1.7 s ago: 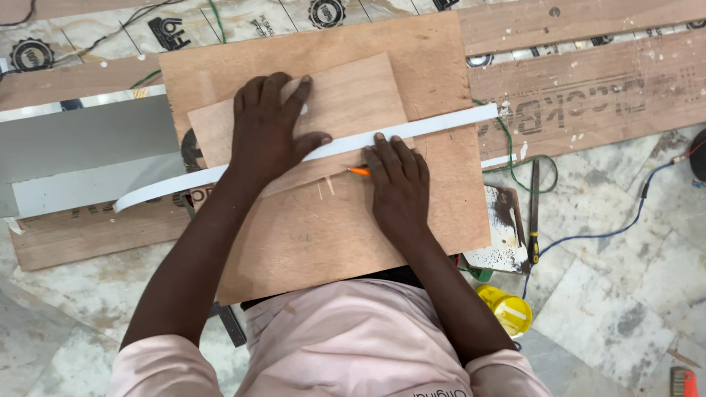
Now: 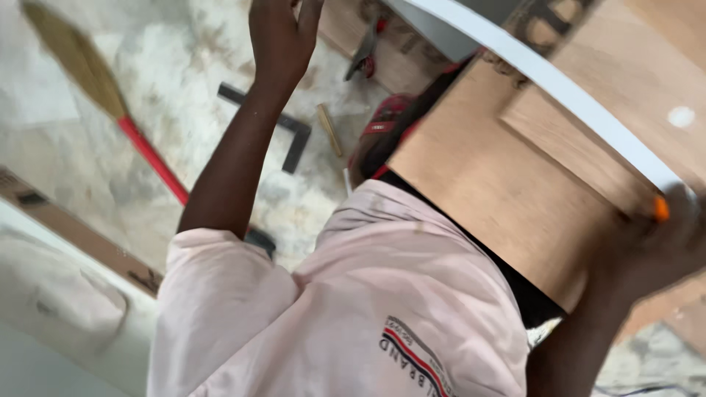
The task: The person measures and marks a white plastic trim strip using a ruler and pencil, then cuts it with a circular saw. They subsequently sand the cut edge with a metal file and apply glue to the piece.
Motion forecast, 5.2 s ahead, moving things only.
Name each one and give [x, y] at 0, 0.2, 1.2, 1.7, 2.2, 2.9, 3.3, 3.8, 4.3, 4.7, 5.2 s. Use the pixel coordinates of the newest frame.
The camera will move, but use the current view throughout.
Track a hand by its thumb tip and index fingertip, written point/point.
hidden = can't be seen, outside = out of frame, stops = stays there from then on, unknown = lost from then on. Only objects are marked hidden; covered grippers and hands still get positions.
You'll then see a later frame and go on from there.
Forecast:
white plastic trim strip: [557, 86] [557, 86] [557, 86] [557, 86] [557, 86] [557, 86] [557, 86] [605, 190] [599, 207] [599, 211] [588, 211]
black metal try square: [282, 120] [256, 116] [277, 144] [262, 140] [415, 58] outside outside outside outside outside outside
orange pen: [661, 208] [639, 214] [578, 256] [564, 260] [572, 265] [663, 314] [662, 305] [665, 294] [672, 285] [684, 291] [681, 290]
right hand: [658, 212]/[664, 192] [643, 219]/[644, 202] [564, 266]/[584, 263] [546, 269]/[571, 254] [551, 276]/[570, 274] [606, 306]/[643, 300] [600, 287]/[645, 290] [603, 286]/[657, 281] [614, 277]/[658, 278] [624, 276]/[675, 275] [615, 277]/[670, 273]

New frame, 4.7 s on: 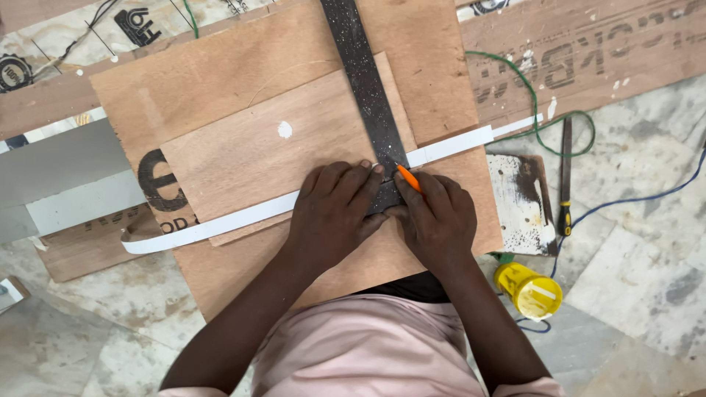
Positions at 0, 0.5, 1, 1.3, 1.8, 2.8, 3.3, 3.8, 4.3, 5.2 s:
white plastic trim strip: [303, 200] [306, 207] [304, 207] [301, 202] [293, 194] stops
orange pen: [410, 179] [416, 180] [419, 182] [424, 178] [426, 239] [361, 242] stops
left hand: [383, 219]/[379, 167] [374, 213]/[371, 181] [370, 223]/[379, 184] [372, 213]/[389, 173] [369, 214]/[392, 172] [374, 214]/[397, 179] [375, 210]/[395, 176] [378, 207]/[395, 175] [373, 210]/[393, 174] [373, 216]/[391, 178]
right hand: [385, 204]/[399, 172] [386, 208]/[398, 172] [381, 212]/[402, 176] [381, 209]/[409, 177] [419, 249]/[420, 227] [424, 127]/[419, 113] [406, 137]/[411, 111] [434, 185]/[427, 160] [430, 180]/[425, 157] [435, 178]/[424, 162]

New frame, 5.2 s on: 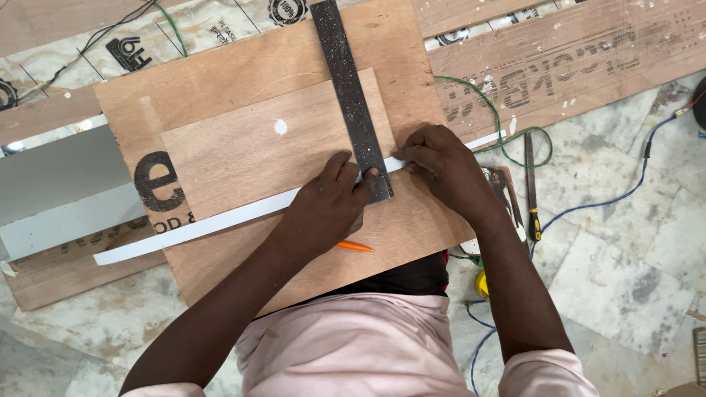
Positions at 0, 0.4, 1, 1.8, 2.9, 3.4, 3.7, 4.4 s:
white plastic trim strip: [276, 203] [280, 203] [277, 202] [275, 201] [261, 217] [265, 215] [265, 213] [270, 211]
black metal try square: [355, 112] [354, 115] [351, 113] [351, 109] [344, 124] stops
left hand: [357, 211]/[371, 173] [357, 212]/[369, 174] [357, 207]/[366, 172] [353, 209]/[365, 171] [298, 235]/[290, 211] [292, 247]/[277, 217] [293, 244]/[279, 215] [344, 215]/[346, 181]
right hand: [411, 172]/[400, 157] [410, 171]/[400, 156] [409, 168]/[398, 155] [383, 205]/[376, 170] [380, 215]/[369, 185] [383, 212]/[369, 184] [381, 214]/[368, 183] [374, 211]/[366, 179]

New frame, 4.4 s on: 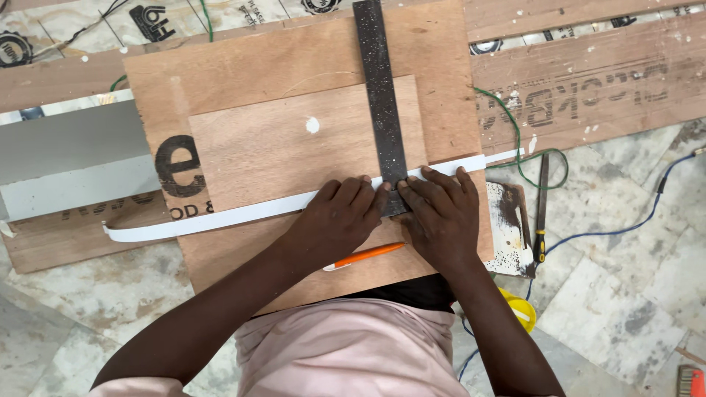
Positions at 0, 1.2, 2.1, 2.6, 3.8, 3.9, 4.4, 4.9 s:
left hand: [373, 218]/[382, 183] [379, 219]/[388, 176] [364, 238]/[384, 165] [341, 244]/[378, 175] [316, 231]/[317, 203] [319, 227]/[321, 203] [322, 224]/[330, 201] [341, 219]/[352, 184]
right hand: [402, 217]/[401, 184] [387, 216]/[423, 176] [389, 222]/[422, 175] [390, 217]/[414, 189] [390, 212]/[413, 198] [391, 212]/[413, 197] [391, 214]/[406, 190] [394, 210]/[404, 185]

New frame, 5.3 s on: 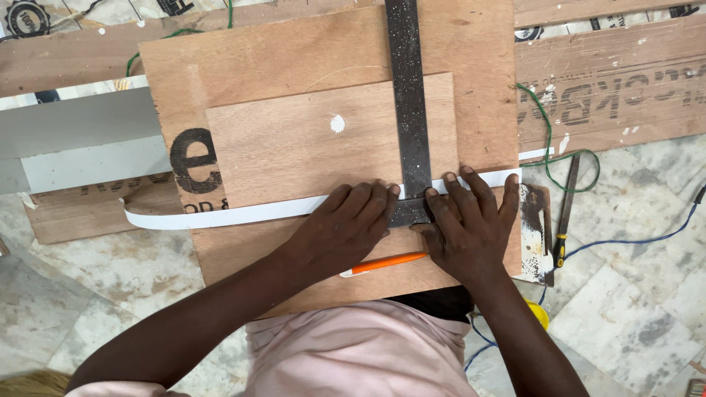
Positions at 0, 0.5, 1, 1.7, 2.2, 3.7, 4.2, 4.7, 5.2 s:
white plastic trim strip: [318, 204] [321, 206] [328, 204] [343, 214] [327, 212] [306, 212] [293, 212] [287, 209] [267, 209]
green circular saw: [534, 236] [534, 236] [534, 236] [534, 236] [534, 236] [525, 220] [605, 255] [592, 261] [562, 228]
left hand: [385, 227]/[396, 187] [395, 218]/[417, 183] [396, 216]/[420, 184] [394, 217]/[426, 190] [399, 228]/[420, 190] [389, 227]/[410, 189] [385, 216]/[412, 186] [390, 227]/[408, 182] [390, 211]/[408, 182]
right hand: [421, 222]/[431, 194] [417, 221]/[433, 192] [592, 234]/[614, 224] [495, 251]/[506, 242] [427, 230]/[437, 221] [535, 273]/[525, 260] [642, 297]/[650, 286] [637, 367]/[674, 353] [563, 318]/[602, 302]

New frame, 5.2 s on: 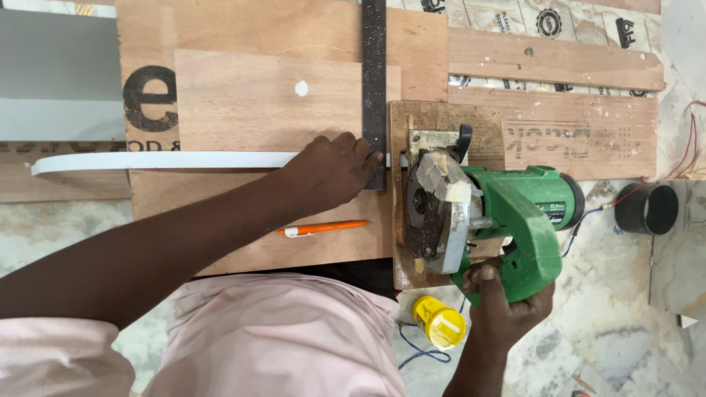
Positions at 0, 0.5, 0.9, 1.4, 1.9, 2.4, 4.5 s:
white plastic trim strip: [226, 160] [208, 163] [210, 164] [212, 164] [217, 164] [219, 162] [234, 173]
green circular saw: [480, 212] [468, 201] [460, 201] [461, 197] [463, 194] [465, 188] hidden
left hand: [350, 179]/[371, 154] [353, 173]/[372, 152] [356, 174]/[368, 156] [358, 175]/[359, 166] [356, 175]/[357, 165] [349, 179]/[348, 173] [341, 175]/[354, 149]
right hand: [489, 264]/[516, 249] [479, 262]/[519, 244] [475, 265]/[490, 229] [480, 258]/[495, 225] stops

